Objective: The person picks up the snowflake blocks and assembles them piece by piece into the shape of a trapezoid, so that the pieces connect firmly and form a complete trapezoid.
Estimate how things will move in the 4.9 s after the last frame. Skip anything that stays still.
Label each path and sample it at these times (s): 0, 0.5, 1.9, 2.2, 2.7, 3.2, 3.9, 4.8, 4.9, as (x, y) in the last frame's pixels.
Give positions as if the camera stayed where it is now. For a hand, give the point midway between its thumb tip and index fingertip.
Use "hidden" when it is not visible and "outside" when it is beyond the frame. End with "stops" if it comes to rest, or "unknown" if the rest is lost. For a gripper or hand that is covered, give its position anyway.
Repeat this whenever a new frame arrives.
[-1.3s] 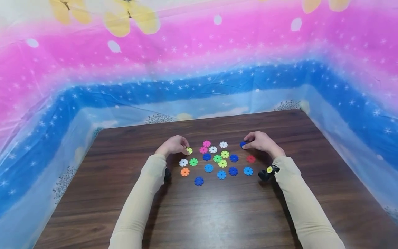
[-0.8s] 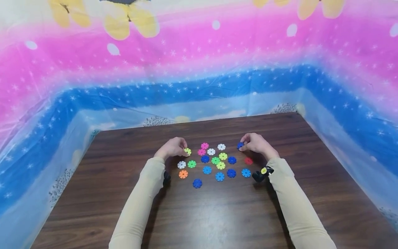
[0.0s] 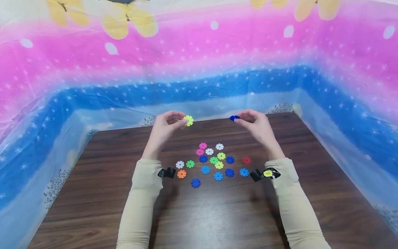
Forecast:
yellow-green snowflake block: (188, 120) (199, 126) (203, 131) (203, 132) (200, 133) (200, 134) (200, 133) (197, 132) (196, 132)
dark blue snowflake block: (234, 118) (218, 124) (212, 131) (211, 132) (208, 133) (207, 134) (206, 133) stops
left hand: (184, 119) (194, 123) (198, 126) (198, 126) (196, 127) (195, 127) (195, 126) (192, 128) (191, 128)
right hand: (230, 119) (214, 124) (208, 133) (208, 134) (206, 135) (206, 136) (203, 136) (207, 131) (209, 130)

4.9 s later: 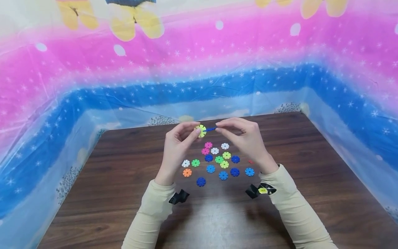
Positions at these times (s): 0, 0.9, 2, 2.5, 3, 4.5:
white snowflake block: (225, 146) (225, 146) (224, 147) (224, 147) (223, 147) (223, 128)
right hand: (213, 129) (220, 130) (219, 144) (219, 145) (219, 145) (219, 126)

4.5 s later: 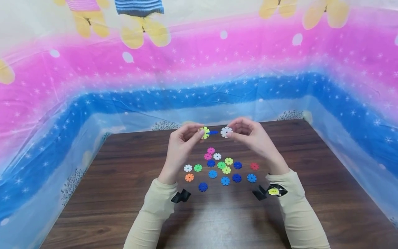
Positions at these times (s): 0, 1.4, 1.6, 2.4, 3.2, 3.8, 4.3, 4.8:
yellow-green snowflake block: (205, 133) (208, 133) (208, 132) (211, 129) (209, 126) (207, 125) (202, 128) (195, 126)
dark blue snowflake block: (213, 133) (215, 133) (216, 133) (217, 130) (215, 126) (213, 126) (208, 128) (201, 126)
white snowflake block: (226, 132) (224, 133) (224, 132) (224, 130) (222, 126) (221, 126) (216, 127) (208, 125)
left hand: (200, 129) (203, 129) (204, 128) (206, 125) (204, 121) (202, 121) (197, 123) (191, 122)
right hand: (223, 131) (219, 130) (219, 129) (219, 126) (218, 122) (216, 122) (219, 123) (240, 130)

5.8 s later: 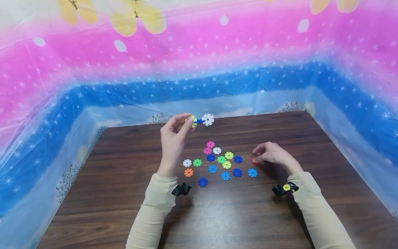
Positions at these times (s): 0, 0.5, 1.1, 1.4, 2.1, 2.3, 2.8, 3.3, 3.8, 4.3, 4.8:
yellow-green snowflake block: (193, 122) (194, 121) (194, 121) (195, 122) (196, 123) (197, 123) (199, 124) stops
dark blue snowflake block: (200, 121) (200, 121) (200, 121) (201, 122) (202, 123) (203, 123) (205, 124) stops
white snowflake block: (208, 120) (208, 120) (208, 120) (209, 121) (210, 122) (211, 122) (214, 123) (215, 123) stops
red snowflake block: (254, 160) (255, 159) (254, 152) (250, 132) (229, 120) (224, 122) (224, 122) (225, 123) (227, 123) (229, 125) (231, 126)
left hand: (189, 118) (189, 118) (189, 118) (190, 118) (191, 119) (191, 120) (194, 120) stops
right hand: (247, 155) (248, 159) (247, 151) (242, 135) (225, 123) (221, 124) (221, 125) (222, 127) (224, 127) (226, 128) (229, 129)

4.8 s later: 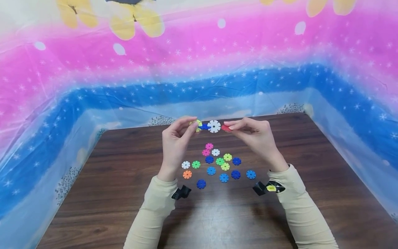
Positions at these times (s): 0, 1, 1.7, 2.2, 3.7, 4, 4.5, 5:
red snowflake block: (226, 128) (224, 129) (224, 128) (223, 127) (227, 118) (226, 122) (224, 125) (223, 127)
right hand: (226, 131) (221, 131) (221, 131) (221, 131) (220, 123) (219, 127) (218, 131) (217, 133)

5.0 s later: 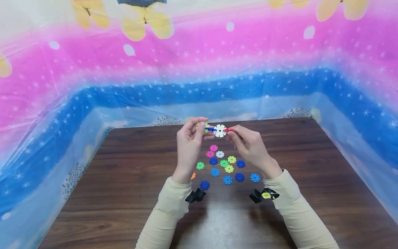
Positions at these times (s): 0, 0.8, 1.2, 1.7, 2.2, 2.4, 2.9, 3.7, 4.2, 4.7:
yellow-green snowflake block: (205, 128) (202, 132) (203, 136) (198, 136) (198, 136) (197, 135) (199, 136) (197, 136) (198, 134) (201, 134)
yellow-green snowflake block: (232, 160) (232, 160) (232, 160) (232, 160) (232, 160) (232, 158) (234, 157) (238, 131) stops
left hand: (203, 121) (211, 124) (216, 129) (212, 130) (210, 131) (210, 131) (211, 131) (211, 132) (212, 130) (215, 131)
right hand: (223, 135) (222, 127) (224, 128) (231, 135) (227, 152) (226, 156) (228, 156) (232, 133) (233, 131) (231, 134)

